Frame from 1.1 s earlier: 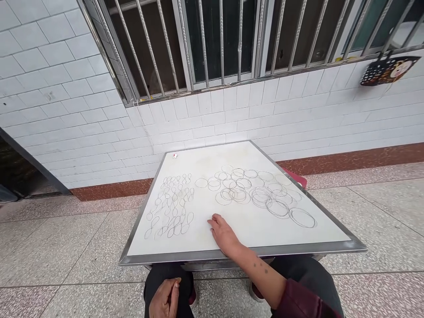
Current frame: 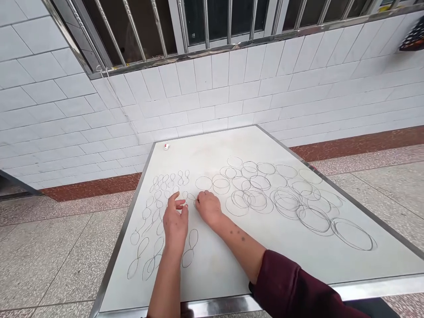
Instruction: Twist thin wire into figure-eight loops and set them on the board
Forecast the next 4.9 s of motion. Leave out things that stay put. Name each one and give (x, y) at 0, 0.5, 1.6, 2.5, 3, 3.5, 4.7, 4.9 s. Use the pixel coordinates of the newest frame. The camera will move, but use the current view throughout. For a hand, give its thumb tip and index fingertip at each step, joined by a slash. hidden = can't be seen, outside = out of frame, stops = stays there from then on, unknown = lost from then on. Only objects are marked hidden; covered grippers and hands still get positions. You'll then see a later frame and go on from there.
left hand: (185, 206)/(180, 194) (190, 198)/(181, 191) stops
right hand: (198, 200)/(198, 202) (194, 199)/(195, 201) (191, 207)/(193, 199) (191, 207)/(194, 200) (191, 206)/(193, 200) (192, 208)/(191, 201) stops

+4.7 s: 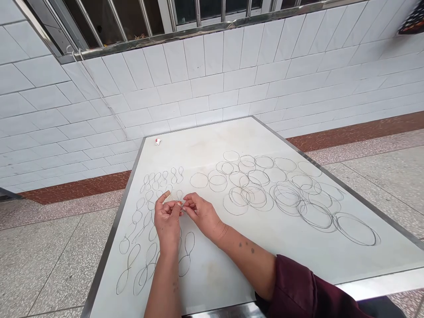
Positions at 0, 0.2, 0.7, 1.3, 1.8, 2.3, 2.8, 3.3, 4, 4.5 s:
left hand: (181, 200)/(169, 192) (181, 201)/(169, 192) (182, 203)/(172, 193) (183, 202)/(173, 193) (183, 201)/(170, 191) (187, 201)/(175, 193) (187, 202)/(179, 192) stops
right hand: (185, 209)/(183, 201) (184, 212)/(183, 203) (187, 212)/(184, 204) (190, 210)/(184, 209) (187, 209)/(185, 203) (190, 205)/(190, 207) stops

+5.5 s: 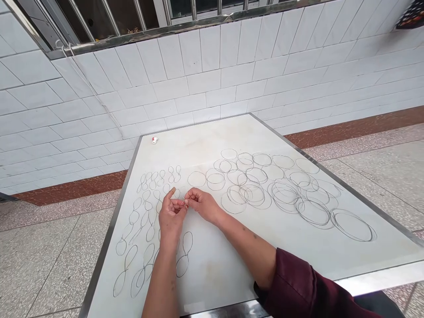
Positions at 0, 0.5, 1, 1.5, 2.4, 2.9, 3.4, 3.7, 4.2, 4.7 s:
left hand: (187, 203)/(175, 188) (187, 206)/(180, 188) (190, 203)/(179, 189) (179, 197)/(175, 191) (184, 201)/(177, 189) (182, 200)/(173, 188) (183, 200)/(176, 190) (185, 200)/(178, 191) (182, 201)/(174, 191) (174, 200)/(168, 192)
right hand: (187, 202)/(187, 202) (189, 202)/(189, 203) (189, 199)/(190, 201) (185, 197)/(186, 199) (183, 200)/(180, 199) (185, 198)/(181, 198) (187, 196)/(186, 198) (186, 198)/(186, 199) (188, 196)/(187, 197) (188, 200)/(186, 192)

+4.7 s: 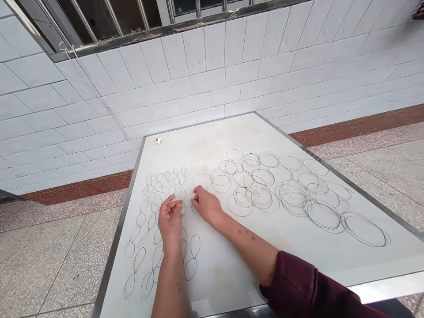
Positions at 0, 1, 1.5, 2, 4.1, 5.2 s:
thin wire ring: hidden hidden hidden hidden (246, 201) (241, 227)
thin wire ring: hidden hidden hidden hidden (246, 201) (241, 230)
left hand: (181, 203)/(175, 195) (169, 201)/(168, 197) outside/(174, 293) outside unknown
right hand: (194, 202)/(192, 194) (225, 168)/(220, 171) outside outside (249, 214)/(246, 217) (262, 230)/(259, 231)

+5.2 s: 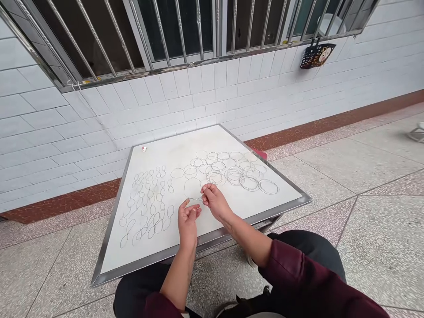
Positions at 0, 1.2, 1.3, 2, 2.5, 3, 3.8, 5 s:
thin wire ring: (193, 188) (195, 199) (196, 201) (195, 202) (197, 200) (198, 203) (209, 199) (213, 202)
thin wire ring: (193, 190) (194, 202) (194, 205) (187, 212) (189, 211) (196, 223) (194, 226) (206, 261)
left hand: (194, 205)/(189, 201) (188, 212)/(184, 207) (185, 213)/(182, 207) (180, 214)/(176, 209) (182, 214)/(178, 211) (187, 216)/(186, 212) (183, 222)/(181, 216) (197, 251)/(197, 236)
right hand: (203, 187)/(204, 190) (207, 196)/(208, 200) (207, 198)/(208, 202) (207, 200)/(209, 204) (210, 204)/(211, 207) (212, 201)/(213, 206) (216, 197)/(215, 195) (205, 244)/(203, 249)

